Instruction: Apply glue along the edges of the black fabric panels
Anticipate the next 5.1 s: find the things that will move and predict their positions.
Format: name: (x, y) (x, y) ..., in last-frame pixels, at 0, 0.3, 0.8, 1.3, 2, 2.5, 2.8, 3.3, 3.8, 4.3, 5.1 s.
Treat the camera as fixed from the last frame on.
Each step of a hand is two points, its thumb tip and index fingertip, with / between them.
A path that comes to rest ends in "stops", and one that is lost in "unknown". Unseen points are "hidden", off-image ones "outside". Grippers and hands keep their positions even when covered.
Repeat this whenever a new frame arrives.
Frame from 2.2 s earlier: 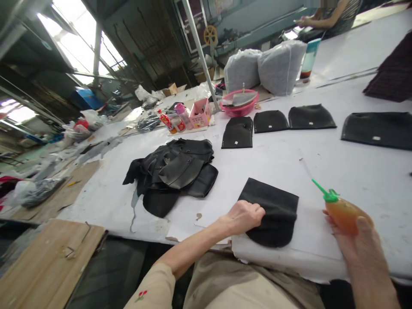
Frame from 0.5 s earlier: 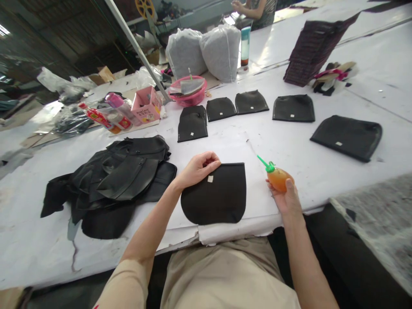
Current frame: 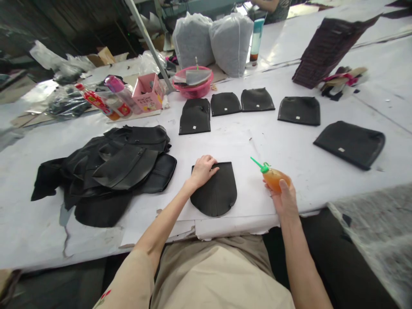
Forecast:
orange glue bottle with green nozzle: (276, 180) (261, 176) (255, 173) (251, 171) (251, 171) (253, 174) (254, 177) (256, 185) (259, 196) (262, 204) (264, 215)
left hand: (218, 170)/(217, 166) (233, 207)/(225, 182) (235, 210)/(230, 180) (237, 210)/(230, 181) unknown
right hand: (279, 179)/(277, 173) (257, 179)/(267, 170) (249, 178)/(260, 165) (245, 176)/(255, 163) (244, 176)/(252, 162) (245, 179)/(254, 165) (246, 183)/(256, 168) (248, 191)/(258, 175) (251, 201)/(261, 184) (254, 210)/(264, 192) (257, 223)/(269, 204)

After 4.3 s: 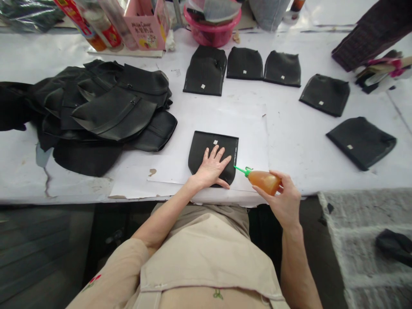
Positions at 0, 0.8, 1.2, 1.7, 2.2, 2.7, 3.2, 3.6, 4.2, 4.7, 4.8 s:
orange glue bottle with green nozzle: (264, 182) (263, 193) (264, 195) (260, 198) (257, 195) (264, 194) (269, 195) (275, 197) (261, 199) stops
right hand: (254, 186)/(269, 172) (254, 198)/(270, 183) (255, 200)/(270, 185) (252, 205)/(267, 190) (250, 202)/(263, 187) (255, 200)/(270, 186) (260, 199)/(277, 187) (274, 200)/(282, 190) (251, 203)/(270, 192) stops

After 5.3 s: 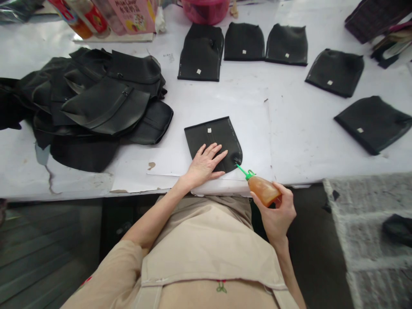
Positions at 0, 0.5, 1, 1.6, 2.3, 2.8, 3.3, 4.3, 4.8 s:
orange glue bottle with green nozzle: (264, 191) (259, 193) (254, 194) (252, 189) (267, 176) (235, 122) (224, 126) (281, 146) (251, 121)
black folded fabric panel: (214, 145) (214, 145) (214, 145) (206, 138) (210, 137) (207, 137) (204, 134) (213, 132) (212, 131)
left hand: (223, 172)/(226, 152) (215, 174)/(213, 173) (211, 172)/(212, 173) (211, 166)/(211, 171) (209, 166)/(212, 167) (208, 166)/(210, 167) (203, 157)/(208, 160) (204, 154)/(202, 161) (211, 156)/(212, 158)
right hand: (252, 193)/(272, 183) (248, 196)/(267, 185) (244, 199)/(261, 186) (244, 194)/(262, 182) (282, 175)/(266, 166) (251, 116)/(236, 117) (233, 117)/(229, 121) (305, 145)/(281, 140) (269, 115)/(253, 114)

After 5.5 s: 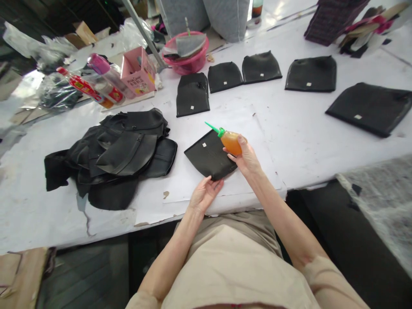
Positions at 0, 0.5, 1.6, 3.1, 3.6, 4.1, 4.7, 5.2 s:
orange glue bottle with green nozzle: (232, 142) (259, 151) (269, 186) (260, 198) (258, 198) (265, 198) (288, 195) (272, 197)
black folded fabric panel: (210, 155) (215, 158) (215, 157) (215, 157) (214, 157) (215, 157) (217, 160) (218, 161)
left hand: (212, 176)/(212, 174) (218, 184)/(219, 183) (228, 172)/(232, 166) (228, 175)/(230, 165) (228, 174)/(230, 165) (227, 174)/(230, 165) (231, 175)/(231, 160) unknown
right hand: (240, 135)/(233, 137) (269, 146)/(259, 144) (259, 191)/(275, 177) (252, 204)/(265, 188) (251, 205)/(263, 189) (262, 203)/(269, 189) (290, 195)/(290, 186) (263, 202)/(281, 190)

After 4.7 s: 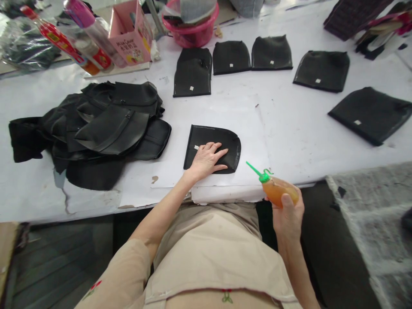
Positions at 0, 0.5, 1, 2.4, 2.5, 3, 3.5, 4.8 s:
orange glue bottle with green nozzle: (279, 191) (263, 191) (261, 195) (237, 194) (236, 193) (223, 191) (214, 189) (257, 173)
black folded fabric panel: (212, 149) (213, 150) (214, 152) (211, 151) (210, 151) (210, 151) (209, 151) (219, 154)
right hand: (282, 192)/(282, 182) (253, 195)/(273, 186) (250, 198)/(271, 190) (228, 198)/(244, 185) (227, 198)/(242, 185) (216, 197)/(228, 181) (208, 196)/(217, 179) (251, 177)/(264, 164)

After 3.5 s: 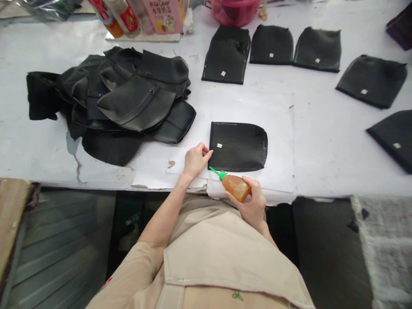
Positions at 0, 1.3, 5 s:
orange glue bottle with green nozzle: (236, 187) (286, 179) (329, 163)
black folded fabric panel: (238, 147) (244, 151) (277, 52)
black folded fabric panel: (136, 104) (136, 104) (150, 84)
left hand: (211, 151)/(208, 154) (225, 149)/(224, 145) (135, 89)/(137, 90)
right hand: (228, 192)/(242, 178) (280, 183)/(295, 171) (343, 167)/(335, 155)

